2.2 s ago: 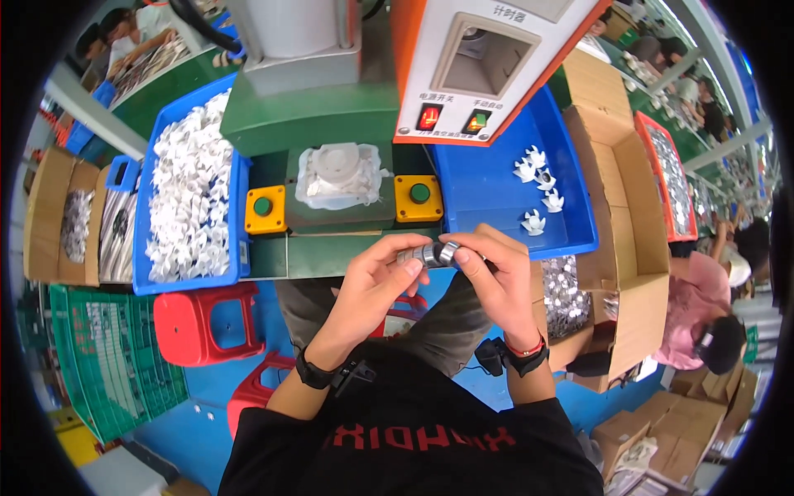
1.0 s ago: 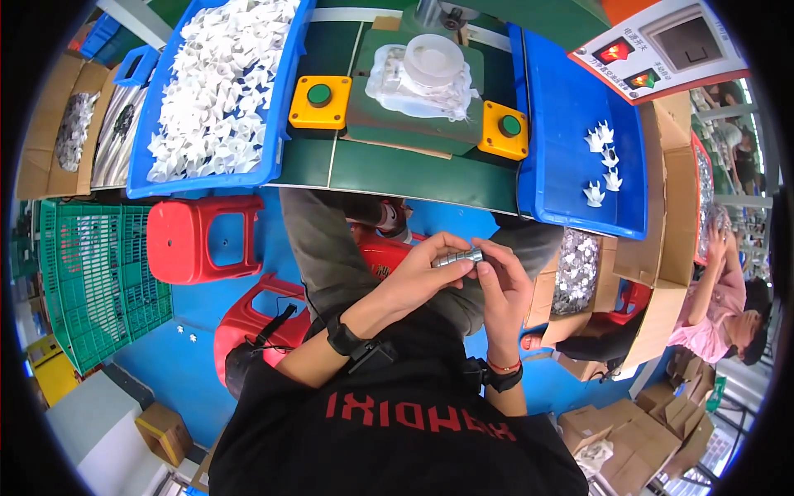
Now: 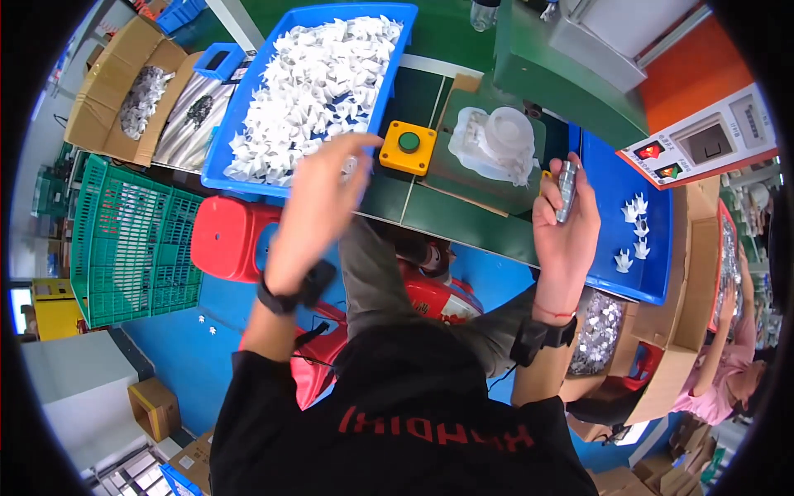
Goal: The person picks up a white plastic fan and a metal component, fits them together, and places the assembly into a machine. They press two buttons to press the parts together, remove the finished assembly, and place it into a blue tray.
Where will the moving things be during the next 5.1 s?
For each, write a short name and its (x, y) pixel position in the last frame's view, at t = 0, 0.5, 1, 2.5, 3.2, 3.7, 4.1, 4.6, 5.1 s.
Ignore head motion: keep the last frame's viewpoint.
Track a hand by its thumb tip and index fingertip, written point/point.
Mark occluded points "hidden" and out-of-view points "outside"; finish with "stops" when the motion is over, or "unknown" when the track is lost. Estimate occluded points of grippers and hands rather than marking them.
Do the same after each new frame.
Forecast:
stack of metal rings: (566, 191) (539, 146) (531, 135) (601, 214) hidden hidden (588, 231) (628, 288) (569, 183)
white plastic fan: hidden hidden hidden (315, 136) (512, 125) (504, 132) (504, 132) (586, 221) (626, 268)
left hand: (371, 171)/(382, 151) (340, 173)/(359, 153) (341, 154)/(356, 127) (352, 163)/(354, 129) (514, 144)/(511, 112) (402, 166)/(408, 144) (482, 131)/(480, 108) (583, 226)/(573, 215) (510, 159)/(517, 126)
right hand: (584, 176)/(573, 156) (540, 126)/(537, 113) (526, 118)/(518, 105) (596, 201)/(596, 181) (548, 214)/(549, 194) (559, 227)/(561, 206) (583, 222)/(593, 204) (632, 282)/(638, 271) (554, 176)/(556, 161)

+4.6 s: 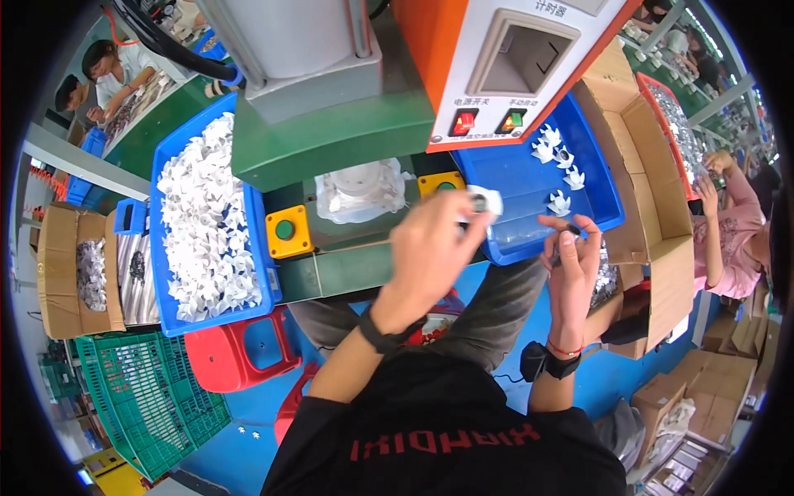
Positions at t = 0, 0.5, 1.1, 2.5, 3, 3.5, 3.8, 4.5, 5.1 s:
stack of metal rings: (567, 238) (439, 182) hidden hidden (532, 202) (510, 187) (446, 167) (465, 183) (479, 193)
white plastic fan: (483, 203) (557, 216) stops
white plastic fan: hidden hidden hidden (542, 173) (549, 181) (555, 190) (559, 196) stops
white plastic fan: hidden hidden hidden hidden hidden (220, 253) (261, 205) (357, 173) (350, 174)
left hand: (478, 213)/(460, 210) (371, 196)/(359, 162) (373, 192)/(360, 168) (529, 199)/(509, 160) (251, 274)/(246, 263) (227, 238)/(230, 230) (259, 188)/(268, 183) (359, 159)/(356, 146) (294, 239)/(292, 231)
right hand: (568, 231)/(571, 214) (418, 187)/(416, 168) (376, 164)/(379, 145) (560, 195)/(560, 184) (542, 187)/(546, 172) (501, 186)/(510, 168) (425, 165)/(425, 148) (441, 181)/(436, 171) (468, 206)/(460, 189)

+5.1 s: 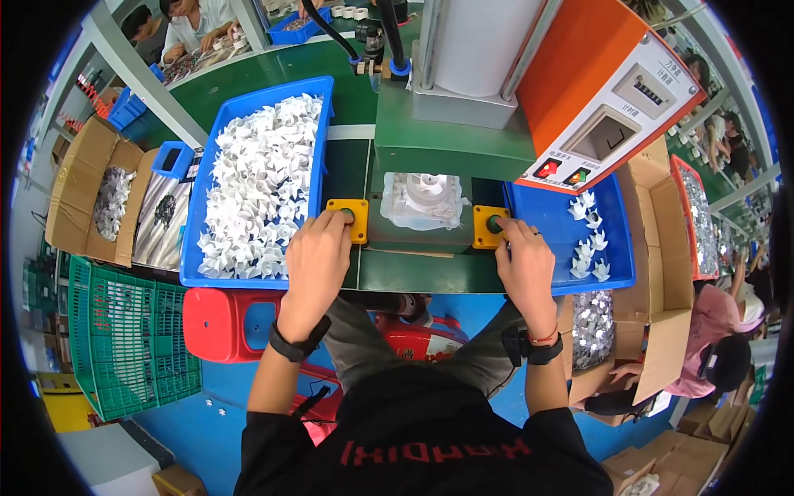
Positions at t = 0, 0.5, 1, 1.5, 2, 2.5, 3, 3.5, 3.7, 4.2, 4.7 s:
stack of metal rings: (523, 231) (529, 240) (584, 260) (525, 214) hidden hidden hidden hidden hidden (554, 241) (583, 251)
white plastic fan: (427, 187) (427, 187) (537, 231) (593, 232) (593, 232) (593, 232) (593, 232) (593, 232) (593, 232) hidden hidden
white plastic fan: hidden hidden hidden hidden hidden (428, 189) (428, 189) (428, 189) (428, 189) (495, 203) (563, 222)
left hand: (351, 228)/(351, 219) (410, 188)/(401, 174) (532, 234)/(517, 220) (445, 201)/(445, 170) (437, 202)/(429, 177) (369, 222)/(357, 197) (359, 236)/(352, 218) (356, 232)/(351, 215) (357, 227)/(353, 210) (430, 182)/(420, 171) (535, 236)/(534, 210)
right hand: (511, 240)/(507, 224) (522, 234)/(524, 218) (589, 250)/(596, 242) (521, 210)/(527, 198) (426, 172)/(433, 158) (413, 173)/(413, 161) (466, 197)/(477, 184) (508, 233)/(507, 211) (508, 234)/(507, 216) (547, 221)/(545, 219) (605, 239)/(604, 233)

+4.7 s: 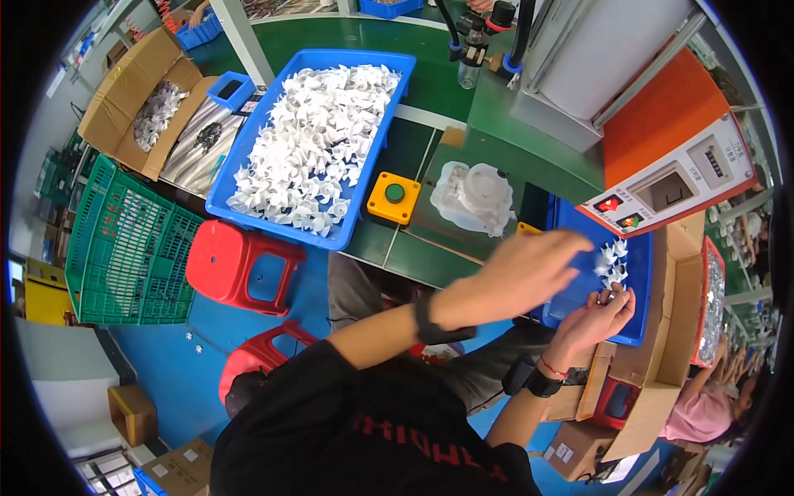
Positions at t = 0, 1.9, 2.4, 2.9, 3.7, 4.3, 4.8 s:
stack of metal rings: (605, 298) (547, 236) (537, 245) (588, 265) hidden hidden hidden
left hand: (572, 268)/(578, 243) (489, 214)/(490, 178) (385, 207)/(402, 181) (491, 188)/(482, 162) (511, 222)/(525, 193) (468, 216)/(470, 186) (421, 202)/(423, 174)
right hand: (629, 293)/(630, 287) (537, 224)/(555, 211) (536, 253)/(549, 228) (578, 256)/(592, 252) (582, 245)/(591, 237) (521, 210)/(531, 196) (544, 259)/(552, 245)

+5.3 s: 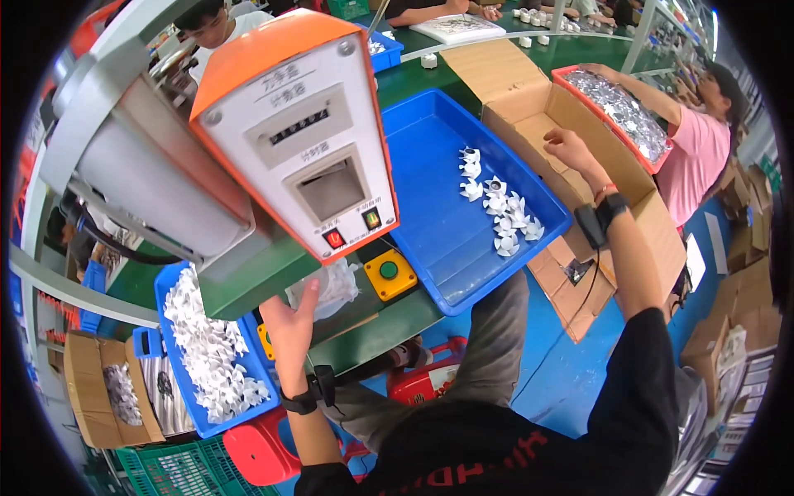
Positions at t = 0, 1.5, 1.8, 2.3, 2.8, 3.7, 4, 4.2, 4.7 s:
second stack of metal rings: hidden hidden hidden hidden (513, 142) (572, 127) (634, 131) (629, 155) (536, 226)
left hand: (309, 281)/(289, 268) (476, 272)/(470, 257) (475, 284)/(473, 271) outside outside unknown
right hand: (551, 144)/(550, 134) (496, 140)/(487, 134) (495, 135)/(488, 135) (490, 134)/(484, 138) (515, 155)/(504, 152) (574, 110)/(570, 108) (633, 114)/(629, 115) (629, 138)/(622, 139) (534, 195)/(521, 197)

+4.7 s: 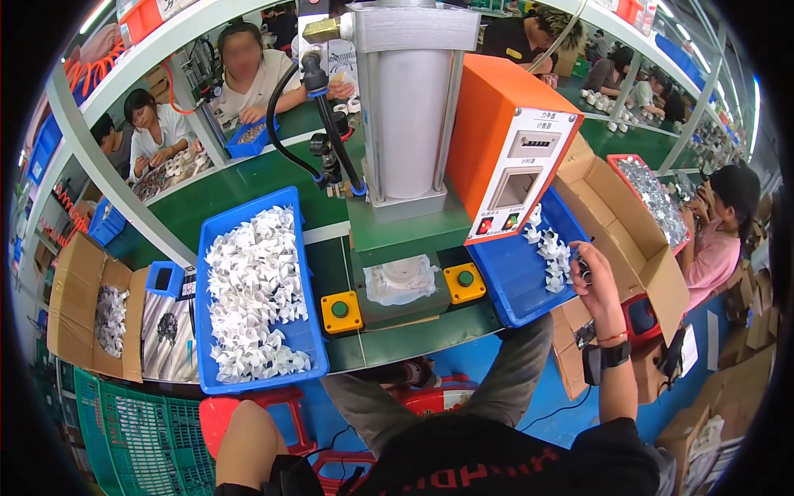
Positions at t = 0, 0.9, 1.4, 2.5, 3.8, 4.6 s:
second stack of metal rings: (583, 269) (556, 266) (501, 292) (454, 337) (447, 328) (443, 339)
right hand: (587, 244)/(576, 245) (545, 268)/(543, 258) (486, 302)/(488, 278) (471, 355)/(470, 318) (450, 337)/(446, 317) (475, 341)/(474, 318)

